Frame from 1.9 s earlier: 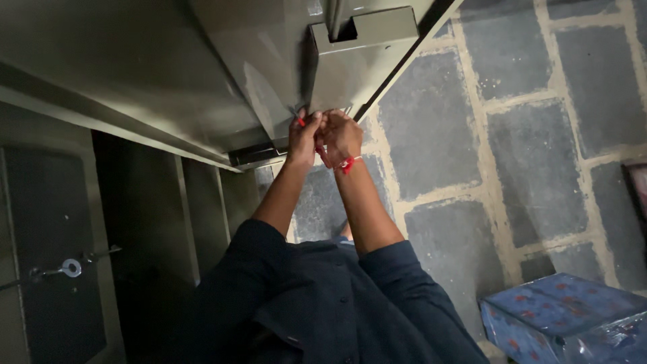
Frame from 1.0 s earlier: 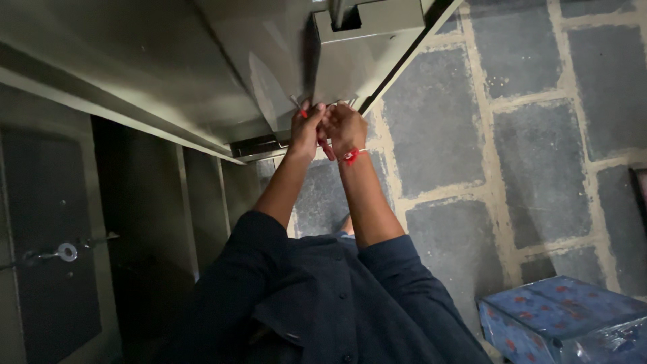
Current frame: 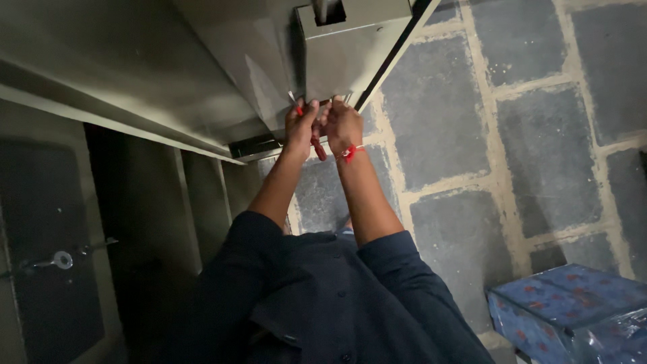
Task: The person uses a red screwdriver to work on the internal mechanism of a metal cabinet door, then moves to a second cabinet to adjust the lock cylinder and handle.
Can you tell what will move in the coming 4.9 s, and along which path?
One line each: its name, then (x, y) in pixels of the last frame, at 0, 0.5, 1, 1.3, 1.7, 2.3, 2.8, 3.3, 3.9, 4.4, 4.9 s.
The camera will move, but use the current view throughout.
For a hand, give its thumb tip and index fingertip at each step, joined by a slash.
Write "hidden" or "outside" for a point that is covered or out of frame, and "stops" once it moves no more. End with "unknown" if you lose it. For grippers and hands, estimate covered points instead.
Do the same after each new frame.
red screwdriver: (302, 114) (302, 113) (302, 112) (302, 113) (302, 113) (331, 160) (353, 140) (355, 142) (359, 144) stops
left hand: (318, 96)/(316, 102) (318, 95)/(316, 101) (318, 96)/(318, 98) (318, 95)/(317, 100) (318, 93)/(319, 96) (344, 141)/(342, 145) (341, 107)/(342, 108) (345, 109)/(346, 110) (347, 122)/(354, 118) (355, 115)/(352, 122) (358, 119)/(352, 122)
right hand: (337, 93)/(329, 95) (333, 90)/(323, 98) (331, 93)/(327, 94) (333, 90)/(315, 98) (331, 88)/(322, 94) (332, 188)/(332, 168) (362, 163)/(359, 152) (359, 166)/(358, 156) (370, 156)/(361, 152) (370, 163)/(368, 158) (365, 167)/(367, 159)

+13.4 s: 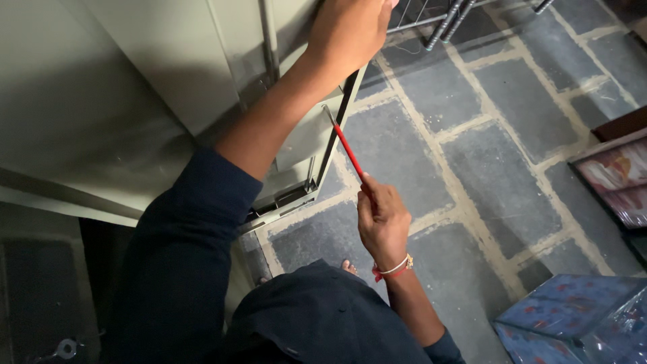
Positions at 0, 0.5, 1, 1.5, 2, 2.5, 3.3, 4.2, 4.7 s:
metal cabinet door with lock box: hidden hidden (213, 99) (225, 107) stops
right hand: (363, 192)/(365, 175) (363, 195)/(363, 177) (373, 178)/(364, 175) (368, 188)/(370, 175) (370, 197)/(374, 175) (382, 184)/(373, 179) (372, 205)/(366, 190) (375, 196)/(368, 179) (361, 195)/(362, 183)

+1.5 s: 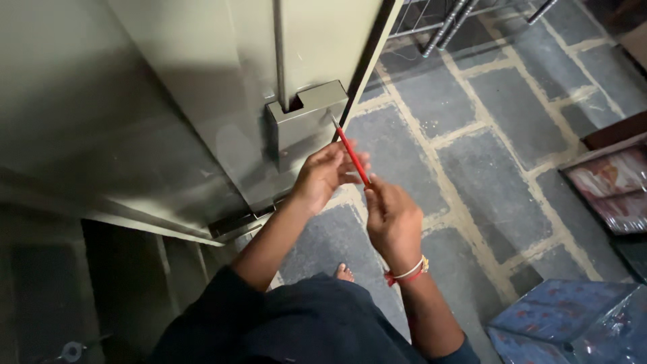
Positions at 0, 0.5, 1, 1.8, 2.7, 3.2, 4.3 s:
left hand: (338, 153)/(352, 145) (355, 142)/(357, 143) (346, 143)/(351, 140) (337, 129)/(346, 127) (335, 125)/(344, 127) (329, 126)/(336, 127) (330, 124)/(337, 125)
right hand: (370, 192)/(372, 179) (373, 201)/(376, 180) (383, 189)/(375, 183) (374, 209)/(369, 194) (377, 200)/(371, 183) (363, 199)/(364, 187) (369, 195)/(368, 183)

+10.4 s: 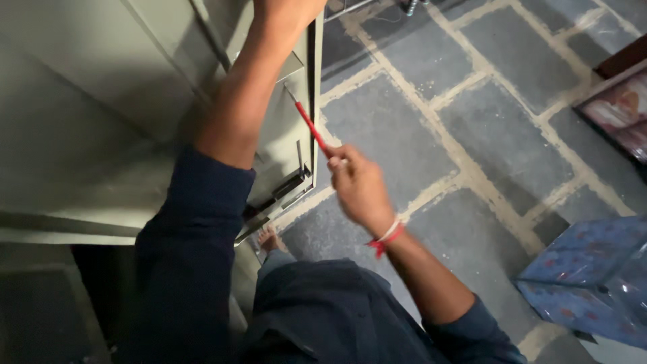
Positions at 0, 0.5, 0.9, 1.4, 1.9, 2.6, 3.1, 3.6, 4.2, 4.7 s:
red screwdriver: (311, 126) (344, 180) (332, 222) (269, 265) (355, 345) outside (328, 258) (371, 205) outside outside
metal cabinet door with lock box: hidden (222, 145) (222, 145) (222, 145) (222, 145) (222, 145) (229, 94) (223, 86) (265, 281) (207, 327)
small silver key: hidden hidden hidden hidden hidden (190, 338) (340, 83) (314, 164) (291, 233) hidden
right hand: (330, 154)/(323, 149) (361, 212)/(360, 192) (356, 242)/(349, 234) (289, 267)/(272, 259) (197, 321)/(199, 317) (195, 331)/(193, 328) (354, 80)/(340, 89) (312, 72)/(318, 83) (298, 226)/(302, 229) (252, 322)/(240, 310)

